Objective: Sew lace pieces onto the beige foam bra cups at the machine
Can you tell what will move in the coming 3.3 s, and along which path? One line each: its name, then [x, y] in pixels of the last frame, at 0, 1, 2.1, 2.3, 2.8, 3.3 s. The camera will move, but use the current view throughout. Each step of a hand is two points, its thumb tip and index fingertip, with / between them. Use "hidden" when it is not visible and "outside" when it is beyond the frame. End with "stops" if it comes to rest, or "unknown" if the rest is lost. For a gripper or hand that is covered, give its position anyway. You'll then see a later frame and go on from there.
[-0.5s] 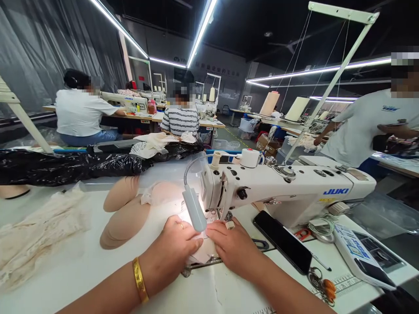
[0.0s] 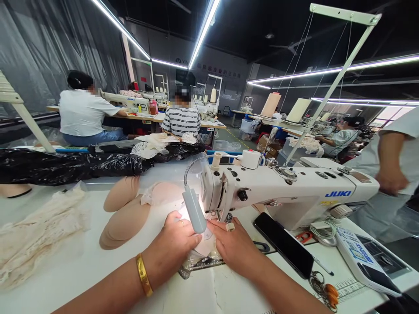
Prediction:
beige foam cup with lace: [205, 244] [207, 241] [196, 225] [189, 217] [187, 213] [187, 213]
beige foam cup with lace: [164, 194] [164, 194] [164, 194] [164, 194] [159, 235] [163, 263]
right hand: [220, 238]/[206, 231] [224, 230]/[216, 226] [220, 243]/[206, 242] [219, 241]/[207, 241] [219, 242]/[209, 243] [215, 257]/[203, 262]

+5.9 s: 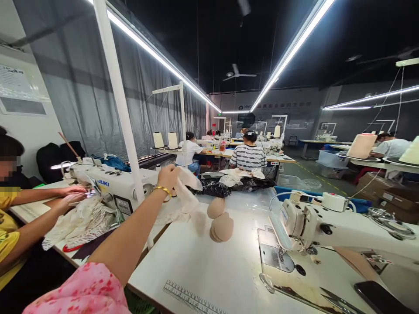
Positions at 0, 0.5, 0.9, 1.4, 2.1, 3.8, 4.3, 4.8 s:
cream lace piece: [188, 181] [230, 273] [256, 290] [261, 271] [274, 289] [262, 288] [269, 300] [276, 275]
cream lace piece: [183, 208] [234, 292] [272, 294] [245, 242] stops
beige foam bra cup: hidden hidden hidden hidden [228, 203] hidden [258, 259] [283, 256]
dark metal thread snips: [340, 302] [309, 297] [281, 293] [316, 292] [362, 305] stops
left hand: [186, 173]/[183, 171] [250, 264]/[247, 263] [279, 288]/[280, 287] [219, 232]/[223, 220] [248, 280]/[252, 268] unknown

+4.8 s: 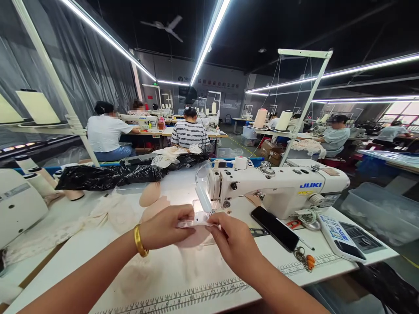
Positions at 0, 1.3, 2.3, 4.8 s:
cream lace piece: [195, 250] [205, 248] [207, 234] [180, 266]
beige foam bra cup: [194, 235] [207, 224] [206, 220] [195, 265]
left hand: [190, 231]/[186, 228] [201, 231]/[207, 236] [204, 224]/[212, 226] [182, 242]/[190, 240]
right hand: [210, 229]/[205, 229] [219, 237]/[209, 240] [219, 228]/[213, 229] unknown

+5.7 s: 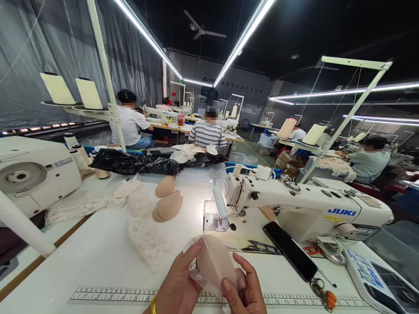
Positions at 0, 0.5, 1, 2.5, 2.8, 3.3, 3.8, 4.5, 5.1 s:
cream lace piece: [194, 263] [211, 280] [220, 262] [222, 248] [223, 249] [223, 241] [228, 234] [221, 234] [224, 234]
beige foam bra cup: [216, 263] [223, 265] [222, 238] [219, 229] [219, 226] [220, 225] [220, 222] [219, 225] [222, 227]
left hand: [206, 238]/[211, 241] [214, 284]/[213, 295] [207, 248]/[215, 260] unknown
right hand: [226, 276]/[231, 253] [228, 244]/[222, 252] [234, 233]/[224, 235] [233, 234]/[223, 235] [232, 240]/[225, 245] [237, 236]/[226, 234] [239, 224]/[230, 223] [231, 233]/[223, 231] [224, 237]/[224, 230]

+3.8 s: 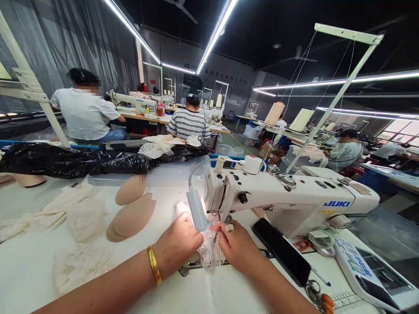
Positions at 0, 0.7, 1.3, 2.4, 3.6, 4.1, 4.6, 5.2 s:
cream lace piece: [209, 249] [200, 252] [204, 251] [206, 249] [207, 246] [205, 246] [190, 210] [186, 220]
cream lace piece: [80, 268] [80, 268] [80, 268] [80, 268] [80, 268] [80, 268] [80, 268] outside
beige foam bra cup: [200, 234] [198, 241] [202, 242] [204, 240] [204, 238] [196, 227] [189, 207] [187, 212]
right hand: [223, 232]/[213, 232] [214, 247]/[204, 246] [206, 251]/[205, 243] [220, 239]/[206, 235] [224, 233]/[215, 228] [219, 248]/[211, 252] [217, 240]/[206, 237] [198, 273]/[188, 275]

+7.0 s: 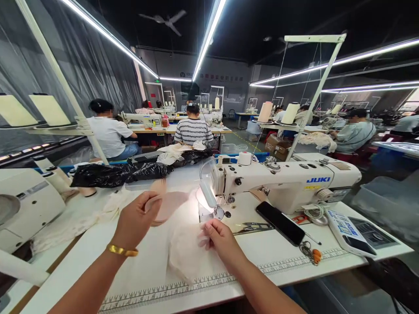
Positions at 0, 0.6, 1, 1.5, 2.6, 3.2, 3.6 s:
cream lace piece: [189, 251] [183, 282] [192, 219] [207, 227] [210, 227] stops
beige foam bra cup: [167, 203] [179, 269] [187, 214] [201, 219] [205, 220] [209, 218] [208, 214]
left hand: [161, 202]/[162, 201] [193, 261]/[203, 232] [182, 223]/[183, 233] [199, 226]/[201, 234] [208, 223]/[212, 227] [212, 216]/[215, 219] [212, 215]/[217, 217]
right hand: [206, 221]/[203, 231] [198, 253]/[194, 259] [212, 223]/[203, 229] [221, 225]/[213, 229] [223, 226]/[215, 227] [226, 224]/[220, 225] [226, 223]/[220, 225]

